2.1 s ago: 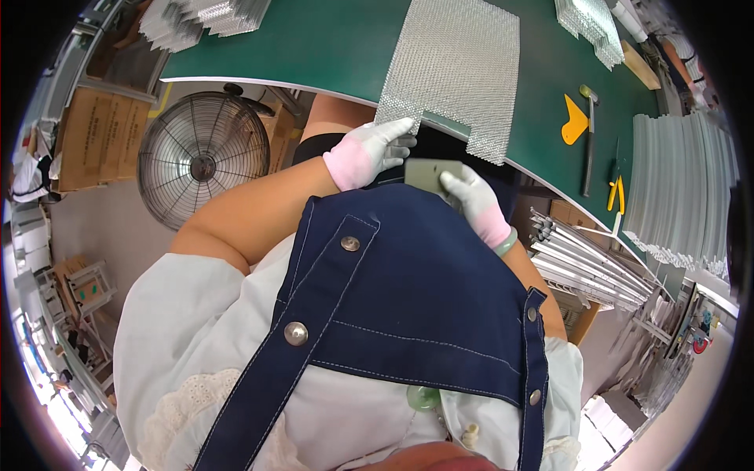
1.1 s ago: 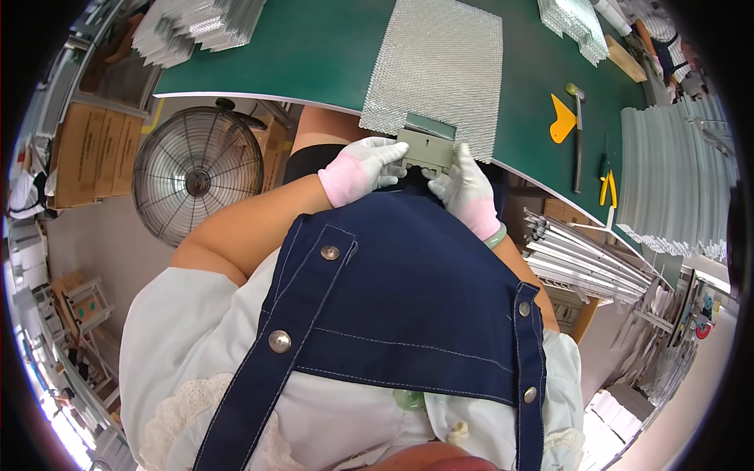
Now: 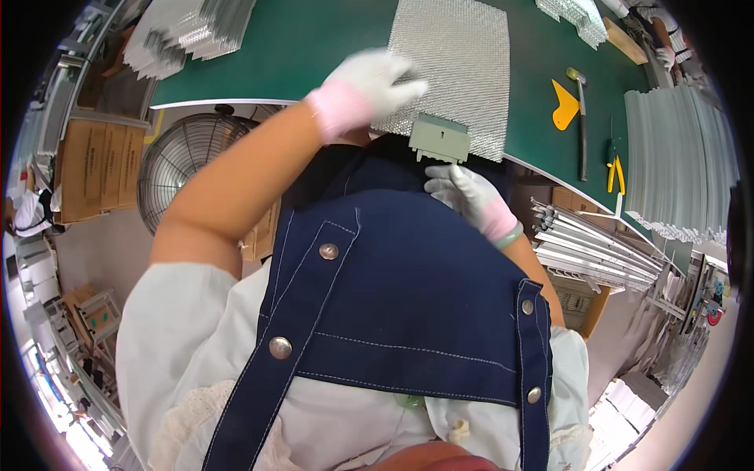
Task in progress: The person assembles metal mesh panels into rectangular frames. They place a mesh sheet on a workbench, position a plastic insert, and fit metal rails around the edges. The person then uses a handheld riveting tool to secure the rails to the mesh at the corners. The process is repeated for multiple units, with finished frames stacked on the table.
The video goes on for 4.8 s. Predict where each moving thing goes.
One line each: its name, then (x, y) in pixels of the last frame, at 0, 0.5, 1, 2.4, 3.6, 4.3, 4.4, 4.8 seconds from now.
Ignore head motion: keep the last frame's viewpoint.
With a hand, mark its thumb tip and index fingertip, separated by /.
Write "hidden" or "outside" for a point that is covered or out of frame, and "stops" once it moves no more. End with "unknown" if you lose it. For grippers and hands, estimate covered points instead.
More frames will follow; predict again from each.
notched metal mesh sheet: (450, 68) (451, 67) (453, 89) (461, 55) (461, 55) (445, 82) (442, 85) (437, 93)
gray-green plastic insert: (439, 139) (444, 132) (446, 159) (460, 125) (460, 125) (438, 161) (435, 165) (430, 169)
bent metal frame rail: hidden hidden hidden (555, 264) (563, 95) (521, 121) (516, 124) (515, 134)
left hand: (427, 105)/(420, 90) (442, 110)/(462, 82) (445, 132)/(464, 102) (478, 173)/(506, 130) (388, 97)/(368, 94) (377, 145)/(378, 154) (375, 154)/(374, 159) (369, 159)/(365, 166)
right hand: (455, 160)/(430, 170) (442, 131)/(417, 142) (444, 154)/(425, 158) (554, 260)/(549, 257) (521, 143)/(529, 129) (495, 173)/(499, 167) (493, 178)/(493, 176) (485, 194)/(484, 201)

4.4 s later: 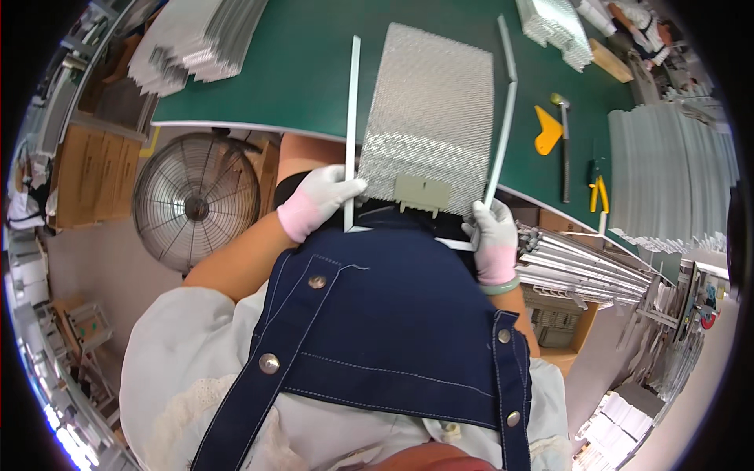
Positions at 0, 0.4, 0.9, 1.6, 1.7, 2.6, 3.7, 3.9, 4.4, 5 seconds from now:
notched metal mesh sheet: (430, 115) (426, 123) (426, 119) (436, 112) (437, 113) (437, 128) (429, 137) (442, 124) (449, 103) (468, 84)
gray-green plastic insert: (422, 193) (416, 196) (420, 194) (424, 187) (425, 189) (421, 192) (412, 220) (414, 222) (412, 223) (420, 219)
bent metal frame rail: (500, 153) (499, 162) (500, 157) (499, 141) (499, 144) (499, 152) (499, 160) (516, 161) (536, 153) (571, 137)
left hand: (365, 183)/(364, 187) (360, 187)/(356, 193) (362, 189)/(365, 186) (373, 158)/(379, 158) (373, 159)/(378, 161) (374, 155)/(382, 151) (377, 131)/(384, 134) (383, 122)/(386, 126) (398, 56)/(401, 59) (406, 5)/(404, 14)
right hand: (477, 205)/(478, 202) (469, 220)/(468, 226) (472, 209)/(463, 208) (468, 218)/(476, 188) (471, 220)/(476, 188) (470, 197)/(463, 190) (476, 197)/(463, 189) (480, 203)/(472, 190) (479, 212)/(479, 188) (497, 202)/(501, 176)

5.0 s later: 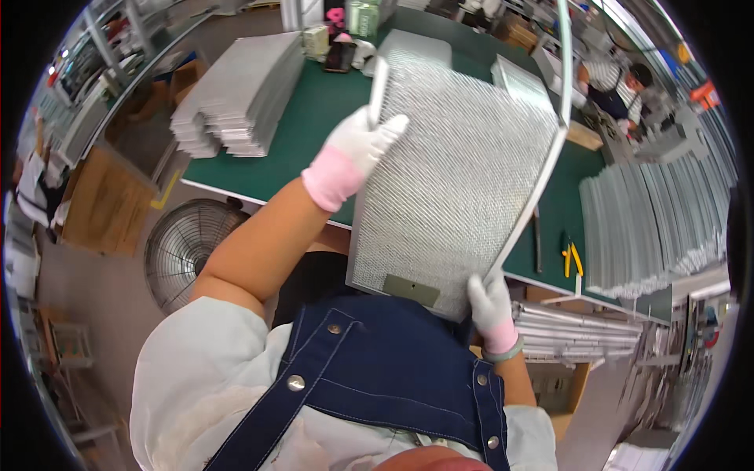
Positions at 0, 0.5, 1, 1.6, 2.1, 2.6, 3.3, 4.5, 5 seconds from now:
notched metal mesh sheet: (450, 179) (476, 186) (468, 214) (466, 220) (458, 233) (458, 233) (393, 207) (398, 263) (396, 268)
gray-green plastic insert: (410, 290) (520, 292) (510, 313) (511, 317) (498, 322) (495, 321) (298, 256) (305, 249) (303, 252)
bent metal frame rail: (528, 212) (556, 164) (537, 166) (532, 164) (517, 179) (526, 195) (442, 274) (405, 333) (402, 337)
left hand: (403, 121)/(401, 126) (410, 195)/(427, 187) (416, 231)/(430, 225) (413, 247)/(427, 237) (416, 258)/(429, 251) (418, 260)/(428, 253) (430, 139)/(420, 115) (425, 194)/(401, 186) (419, 207)/(402, 196)
right hand: (473, 274)/(477, 254) (561, 190)/(551, 197) (531, 169)/(529, 177) (523, 157)/(513, 158) (514, 168)/(511, 171) (521, 193)/(516, 188) (480, 251)/(459, 236) (438, 196)/(460, 196) (448, 209)/(453, 208)

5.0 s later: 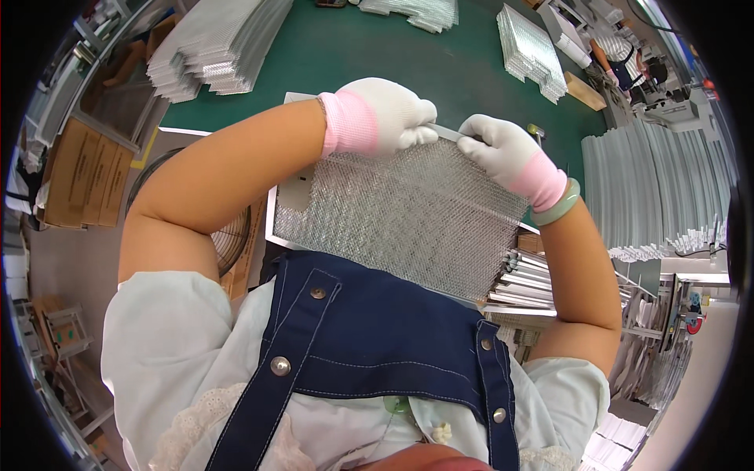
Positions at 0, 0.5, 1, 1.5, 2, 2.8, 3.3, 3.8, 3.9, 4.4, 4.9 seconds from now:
notched metal mesh sheet: (401, 205) (393, 191) (503, 40) (497, 75) (476, 89) (440, 179) (414, 200) (412, 196) (410, 194) (400, 200) (509, 76)
gray-green plastic insert: (296, 188) (280, 194) (439, 129) (452, 148) (494, 206) (508, 285) (507, 278) (509, 270) (508, 268) (502, 269) (467, 178)
bent metal frame rail: (406, 283) (401, 266) (575, 108) (573, 122) (563, 114) (511, 144) (473, 135) (467, 133) (465, 135) (450, 141) (594, 108)
left hand: (428, 139)/(408, 127) (391, 131)/(375, 124) (435, 30)/(442, 23) (449, 57)/(459, 44) (441, 100)/(451, 90) (348, 255)/(355, 242) (433, 117)/(422, 104) (392, 96)/(388, 90) (381, 94)/(380, 91) (377, 103)/(369, 94) (445, 107)/(445, 79)
right hand: (460, 143)/(464, 143) (512, 176)/(522, 149) (547, 102)/(548, 89) (567, 86)/(584, 81) (552, 122)/(542, 126) (509, 147)/(511, 161) (472, 137)/(477, 153) (463, 135)/(472, 145) (461, 137)/(467, 143) (446, 144)/(452, 157) (573, 114)/(566, 111)

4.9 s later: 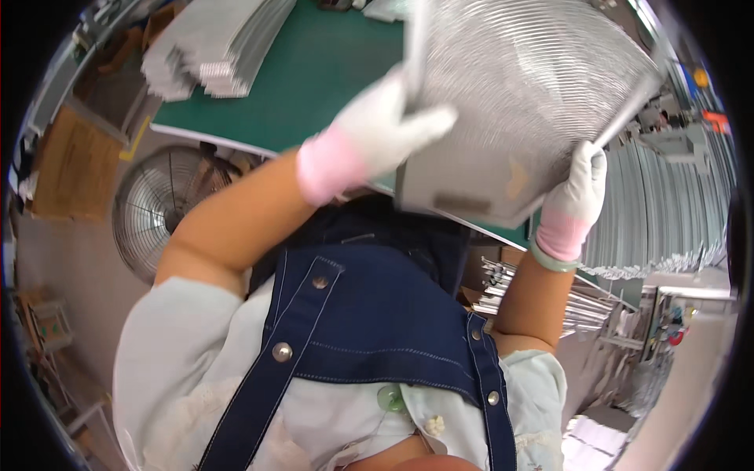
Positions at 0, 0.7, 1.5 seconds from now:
notched metal mesh sheet: (512, 104) (452, 285) (500, 104)
gray-green plastic insert: (462, 204) (422, 187) (422, 173)
bent metal frame rail: (595, 144) (518, 272) (554, 172)
left hand: (447, 136)/(448, 102) (379, 182)/(385, 175) (402, 146)/(417, 120)
right hand: (571, 144)/(564, 139) (459, 206)/(450, 189) (450, 194)/(456, 172)

